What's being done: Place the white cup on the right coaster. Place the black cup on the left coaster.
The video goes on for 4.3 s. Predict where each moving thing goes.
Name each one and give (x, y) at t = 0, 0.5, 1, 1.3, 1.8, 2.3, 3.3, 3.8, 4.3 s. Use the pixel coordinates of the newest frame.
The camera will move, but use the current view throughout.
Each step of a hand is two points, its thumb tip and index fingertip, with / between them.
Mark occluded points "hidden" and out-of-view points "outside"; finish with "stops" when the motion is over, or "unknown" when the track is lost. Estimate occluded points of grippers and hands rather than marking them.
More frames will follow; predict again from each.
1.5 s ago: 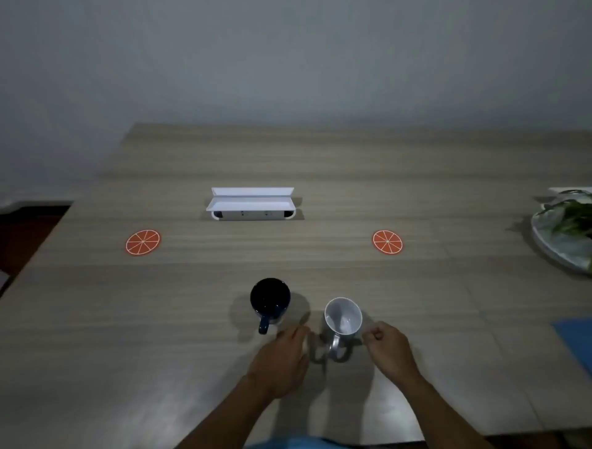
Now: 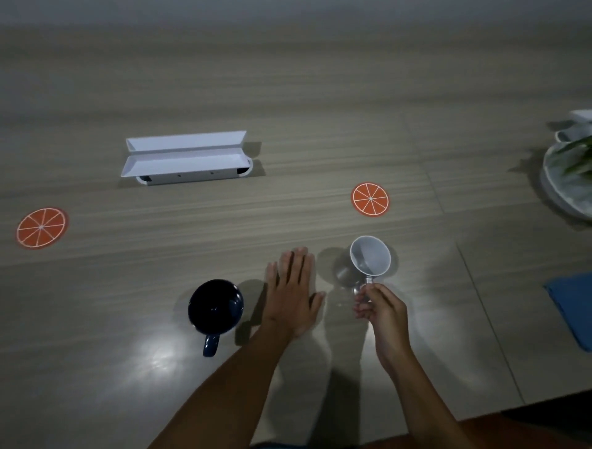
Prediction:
white cup: (368, 262) (388, 191) (381, 186) stops
left hand: (323, 289)/(307, 253) (330, 268)/(314, 237) (330, 268)/(313, 236) (330, 268)/(313, 237) (329, 268)/(313, 236) (330, 267)/(313, 236) (297, 326)/(287, 291) (239, 382)/(236, 346) (218, 360)/(208, 346)
right hand: (366, 288)/(357, 292) (386, 211)/(379, 212) (380, 206)/(374, 206) (384, 205)/(378, 205) (384, 205)/(378, 205) (386, 206)/(380, 207) (342, 295)/(339, 287) (272, 344)/(290, 306) (268, 345)/(292, 305)

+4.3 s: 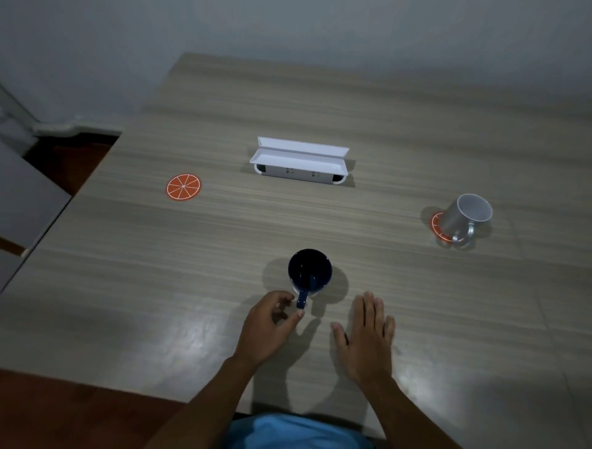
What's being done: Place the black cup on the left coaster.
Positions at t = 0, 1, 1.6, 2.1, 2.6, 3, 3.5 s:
black cup: (310, 273) (284, 259) (176, 191) (170, 165) stops
left hand: (303, 312)/(296, 300) (263, 278)/(272, 279) (166, 214)/(173, 210) (164, 184)/(168, 180) stops
right hand: (338, 322)/(363, 297) (290, 308)/(309, 282) (227, 268)/(246, 241) stops

